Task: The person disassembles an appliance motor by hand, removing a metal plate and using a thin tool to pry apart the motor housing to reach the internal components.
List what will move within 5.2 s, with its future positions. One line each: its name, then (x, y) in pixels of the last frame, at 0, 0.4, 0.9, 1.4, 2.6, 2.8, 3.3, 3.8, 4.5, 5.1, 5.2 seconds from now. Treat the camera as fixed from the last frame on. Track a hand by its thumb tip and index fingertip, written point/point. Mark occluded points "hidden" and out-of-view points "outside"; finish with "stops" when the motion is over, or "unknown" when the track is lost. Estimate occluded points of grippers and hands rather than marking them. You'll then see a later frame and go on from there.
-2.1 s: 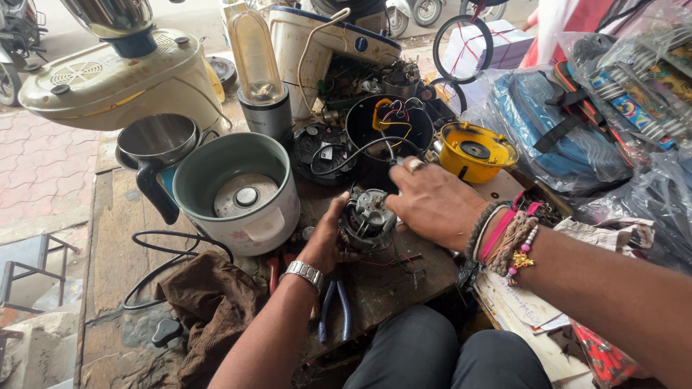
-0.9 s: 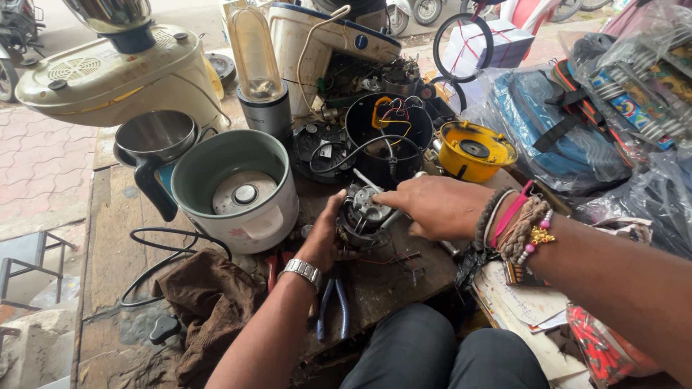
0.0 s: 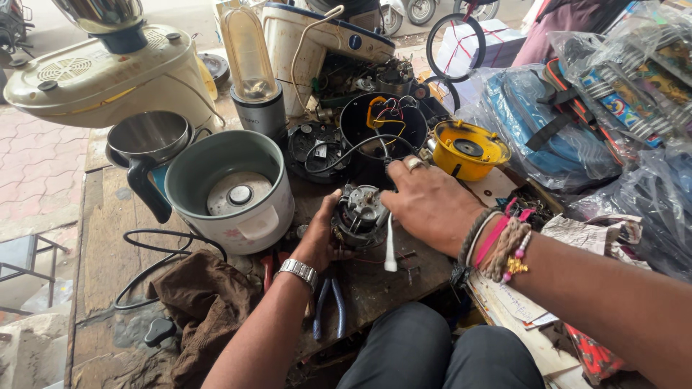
T-handle socket wrench: (389, 221) (385, 202) (397, 215) (395, 219) (385, 195) (386, 218) (388, 207) (393, 213) (488, 283) (398, 212) (397, 211)
right hand: (400, 210)/(395, 204) (388, 214)/(372, 181) (402, 224)/(407, 205) (406, 221)/(381, 205) (405, 215)/(398, 208) (391, 216)/(400, 206) (387, 207)/(399, 200) (393, 202)/(396, 196) (492, 294)/(498, 280) (418, 211)/(403, 201) (417, 210)/(401, 201)

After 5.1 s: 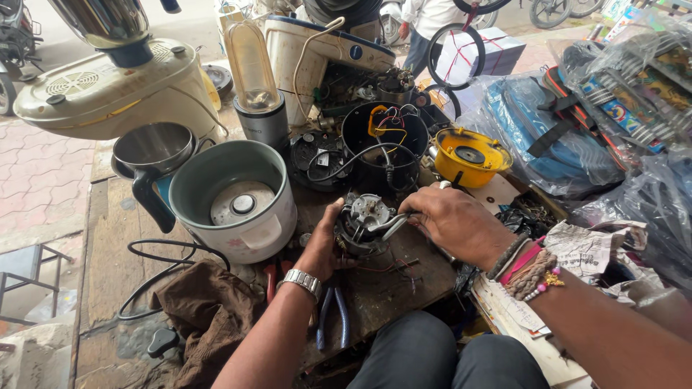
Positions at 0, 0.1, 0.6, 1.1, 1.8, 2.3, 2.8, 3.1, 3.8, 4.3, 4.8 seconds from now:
small metal electric motor: (364, 223) (364, 221) (366, 224) (363, 222) (360, 221) (365, 221) (392, 217) (400, 231) (380, 230) (390, 174) (380, 223)
T-handle socket wrench: (400, 219) (399, 218) (394, 229) (377, 230) (408, 208) (510, 226) (519, 231) stops
long thin bolt: (405, 265) (405, 265) (405, 265) (405, 265) (405, 265) (405, 265) (405, 265) hidden hidden hidden (408, 239)
left hand: (339, 200)/(360, 214) (339, 200)/(360, 213) (343, 202)/(359, 215) (341, 202)/(358, 212) (332, 200)/(350, 209) (334, 203)/(349, 218) (391, 245)/(383, 195) (394, 273)/(398, 219) (361, 240)/(339, 200) (344, 168)/(323, 149) (363, 228)/(337, 200)
right hand: (420, 218)/(405, 208) (419, 217)/(403, 208) (407, 225)/(393, 222) (392, 229)/(400, 226) (411, 205)/(420, 202) (488, 229)/(514, 206) (442, 250)/(455, 229) (445, 251)/(458, 231) (405, 250)/(395, 242) (386, 247)/(385, 240) (402, 242)/(410, 241)

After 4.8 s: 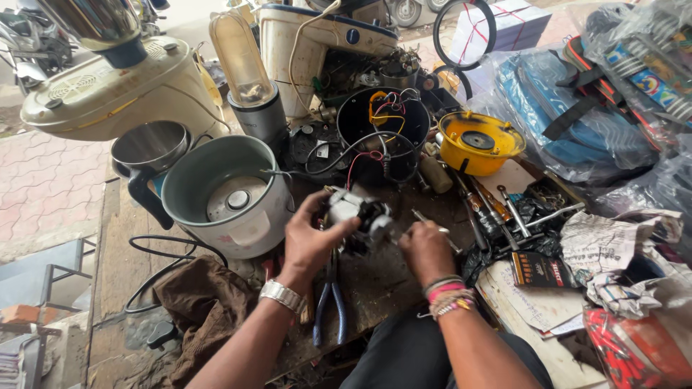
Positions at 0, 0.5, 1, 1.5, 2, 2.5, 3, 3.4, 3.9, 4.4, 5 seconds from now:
small metal electric motor: (357, 219) (382, 233) (394, 235) (394, 235) (394, 235) (394, 235) (394, 235) (394, 235) (389, 231) (359, 248) (347, 251)
long thin bolt: (402, 234) (420, 212) (407, 210) (397, 218) (390, 216) (395, 217) (403, 213) (432, 198) (417, 211) (385, 253) (374, 253)
left hand: (355, 223)/(331, 194) (379, 235)/(353, 204) (398, 225)/(398, 209) (380, 212)/(381, 208) (375, 206)/(378, 205) (382, 218)/(384, 212) (402, 218)/(396, 220) (407, 215)/(379, 177) (400, 257)/(376, 216) (377, 270)/(351, 228) (379, 275)/(331, 207)
right hand: (405, 236)/(414, 234) (420, 223)/(423, 225) (405, 219)/(406, 219) (398, 226)/(399, 219) (395, 228)/(394, 219) (396, 230)/(394, 221) (403, 230)/(404, 212) (441, 209)/(441, 204) (432, 219)/(432, 214) (397, 261)/(397, 251) (393, 260)/(394, 250)

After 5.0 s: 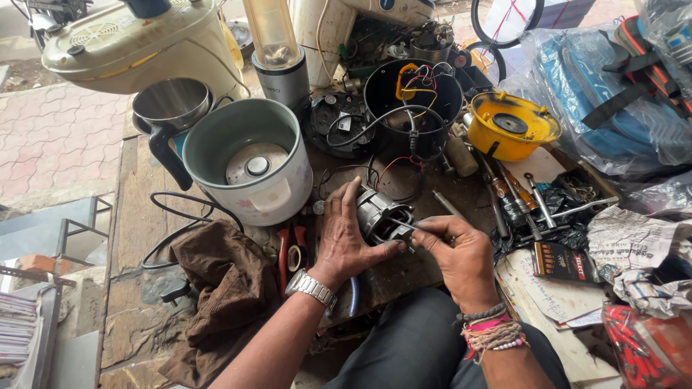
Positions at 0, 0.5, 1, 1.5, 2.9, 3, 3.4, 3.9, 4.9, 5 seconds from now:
T-handle socket wrench: (549, 215) (549, 215) (549, 215) (567, 212) (507, 237) (468, 243) (449, 244) (430, 242) (436, 244) (439, 245)
left hand: (401, 251)/(356, 178) (395, 247)/(353, 176) (398, 253)/(362, 186) (402, 252)/(375, 204) stops
right hand: (417, 237)/(418, 227) (388, 227)/(400, 223) (432, 209)/(437, 207) (520, 210)/(528, 193) (519, 242)/(528, 225) (477, 248)/(484, 226) (448, 249)/(459, 238) (436, 248)/(439, 232) (457, 254)/(457, 241) (456, 262)/(458, 247)

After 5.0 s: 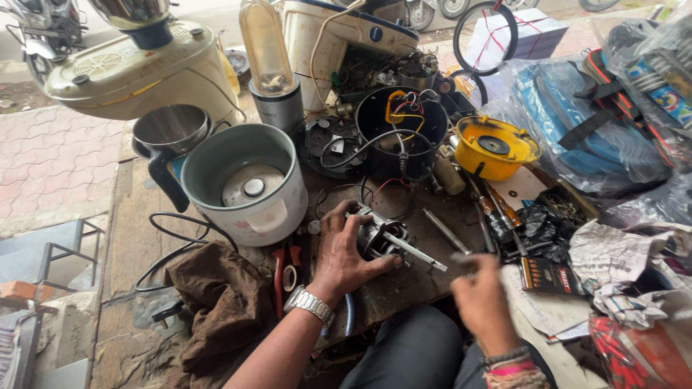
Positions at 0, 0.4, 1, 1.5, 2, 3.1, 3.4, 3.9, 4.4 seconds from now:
T-handle socket wrench: (430, 260) (405, 260) (415, 272) (420, 261) (423, 258) (413, 266) (415, 269) (416, 267) (420, 264)
right hand: (447, 276)/(449, 262) (417, 311)/(408, 285) (407, 275)/(405, 271) (411, 294)/(430, 234) (406, 281)/(414, 246) (418, 264)/(411, 255) (425, 262)/(420, 247) (427, 258)/(437, 248) (414, 273)/(428, 238)

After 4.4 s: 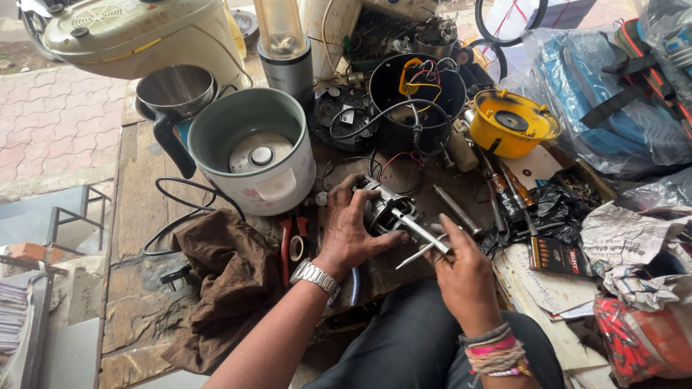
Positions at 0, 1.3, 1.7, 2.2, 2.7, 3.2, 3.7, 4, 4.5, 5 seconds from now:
left hand: (403, 240)/(375, 194) (400, 238)/(365, 173) (401, 237)/(363, 169) (401, 236)/(366, 173) (401, 234)/(370, 178) stops
right hand: (424, 250)/(439, 215) (446, 235)/(450, 223) (432, 253)/(437, 221) (439, 236)/(447, 220) (436, 251)/(438, 226) (437, 253)/(459, 211) (432, 238)/(435, 232) (446, 252)/(470, 213) (427, 249)/(442, 228) (436, 251)/(436, 224)

